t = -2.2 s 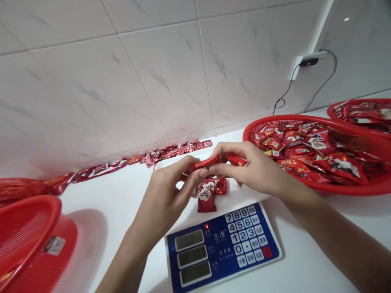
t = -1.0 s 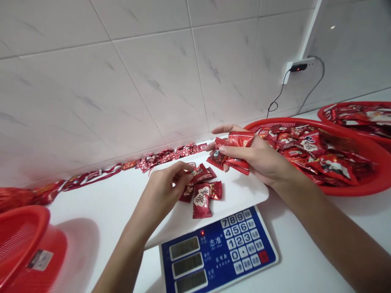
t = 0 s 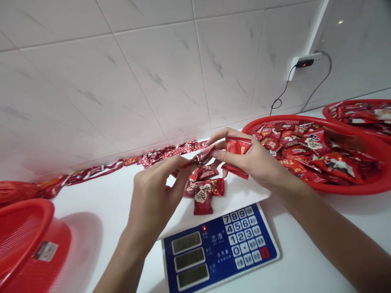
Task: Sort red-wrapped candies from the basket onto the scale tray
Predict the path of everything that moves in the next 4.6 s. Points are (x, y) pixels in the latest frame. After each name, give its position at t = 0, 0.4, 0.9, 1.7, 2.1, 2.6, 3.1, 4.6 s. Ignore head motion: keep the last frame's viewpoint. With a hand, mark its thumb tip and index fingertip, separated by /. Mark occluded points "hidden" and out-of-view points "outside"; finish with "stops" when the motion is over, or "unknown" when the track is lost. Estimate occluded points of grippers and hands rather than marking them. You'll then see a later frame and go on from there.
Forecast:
dark red candy with black patch: (205, 155) (208, 166) (203, 169) (203, 166) (204, 168) (205, 174) hidden hidden
bright red candy packet: (237, 150) (234, 151) (229, 157) (229, 158) (226, 159) (229, 152) (220, 178) (197, 161)
left hand: (190, 165)/(194, 169) (196, 170)/(197, 170) (201, 176)/(201, 170) (201, 167)/(193, 190) (201, 170)/(190, 192) (200, 171)/(189, 190) (218, 181)/(218, 183) (185, 162)/(186, 164)
right hand: (206, 155)/(210, 145) (204, 166)/(212, 152) (202, 171)/(209, 159) (199, 166)/(210, 167) (199, 167)/(219, 170) (206, 162)/(209, 158) (202, 176)/(192, 172) (207, 141)/(200, 162)

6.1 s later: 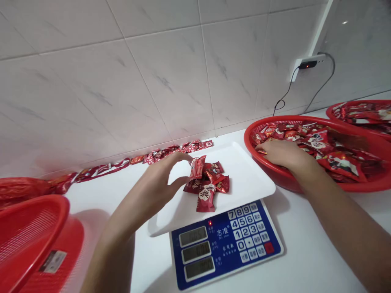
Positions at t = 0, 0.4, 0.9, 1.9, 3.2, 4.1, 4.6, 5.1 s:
dark red candy packet with white label: (206, 198) (206, 198) (206, 198) (212, 179) (202, 185) hidden hidden hidden
left hand: (189, 175)/(192, 161) (184, 161)/(184, 157) (198, 174)/(193, 151) (222, 188)/(219, 156) (206, 192)/(217, 174) unknown
right hand: (265, 153)/(255, 151) (267, 153)/(263, 156) (267, 148)/(262, 148) (218, 183)/(208, 177) (224, 177)/(225, 181) (271, 160)/(265, 151) (280, 168)/(259, 156) (280, 141)/(274, 131)

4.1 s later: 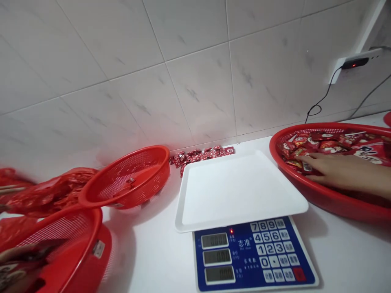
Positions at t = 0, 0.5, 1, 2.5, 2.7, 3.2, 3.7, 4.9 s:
dark red candy packet with white label: hidden hidden hidden (234, 159) (233, 161) (220, 149) (230, 162) (227, 189)
dark red candy packet with white label: hidden hidden hidden (277, 185) (277, 188) (278, 182) (273, 184) (272, 191)
right hand: (304, 172)/(295, 161) (315, 182)/(288, 165) (316, 151)/(307, 139) (240, 170)/(236, 165) (236, 173)/(236, 168) (245, 164)/(242, 163) (234, 167)/(236, 165) (236, 168)/(233, 152)

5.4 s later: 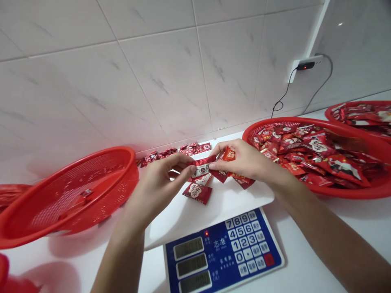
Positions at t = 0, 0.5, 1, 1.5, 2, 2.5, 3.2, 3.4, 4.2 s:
dark red candy packet with white label: (220, 173) (220, 170) (221, 170) (219, 175) (217, 166) (201, 160) (203, 166) (202, 163) (202, 167)
left hand: (196, 167)/(197, 170) (198, 166)/(195, 167) (204, 177)/(196, 160) (200, 169)/(195, 171) (203, 170)/(200, 162) (196, 161)/(194, 167) (205, 169)/(195, 178) (202, 168)/(192, 176) (204, 169)/(201, 170)
right hand: (208, 166)/(209, 162) (209, 166)/(207, 157) (206, 166)/(207, 156) (211, 167)/(203, 164) (210, 160)/(205, 153) (200, 153)/(204, 159) (202, 167)/(209, 170) (199, 167)/(209, 167) (204, 161)/(205, 160)

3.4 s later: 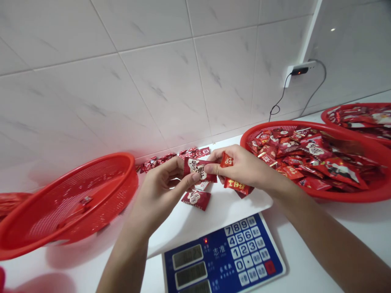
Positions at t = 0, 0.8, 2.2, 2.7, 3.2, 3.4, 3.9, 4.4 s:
dark red candy packet with white label: (200, 169) (200, 173) hidden hidden hidden (196, 189) stops
orange-red candy with yellow lettering: (236, 186) (236, 187) (226, 180) stops
dark red candy packet with white label: (244, 192) (243, 192) (243, 174) (228, 176) (216, 168) (200, 164) (198, 182) (198, 182)
small orange-red candy with gold emblem: (227, 160) (227, 160) (236, 147) (228, 151) (229, 150) (239, 141) (231, 148) (225, 156)
left hand: (199, 175)/(190, 182) (201, 175)/(199, 176) (215, 189)/(223, 190) (236, 187)/(221, 171) (203, 170)/(212, 171) (192, 165)/(191, 171) (192, 169)/(190, 166) (193, 166)/(193, 166)
right hand: (197, 173)/(207, 173) (202, 167)/(203, 166) (204, 149)/(211, 149) (201, 146)/(208, 149) (203, 146)/(208, 149) (212, 136)/(219, 141) (205, 150)/(214, 149) (214, 145)/(209, 137)

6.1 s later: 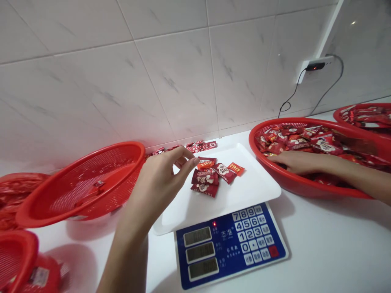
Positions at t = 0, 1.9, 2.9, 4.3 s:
small orange candy: hidden (189, 138) (209, 171) (209, 171)
red candy packet: hidden (317, 105) (281, 129) (228, 180)
left hand: (198, 159)/(193, 167) (170, 147)/(173, 142) unknown
right hand: (277, 168)/(260, 166) (288, 100)/(286, 107) (252, 129)/(252, 133) (272, 117)/(270, 88)

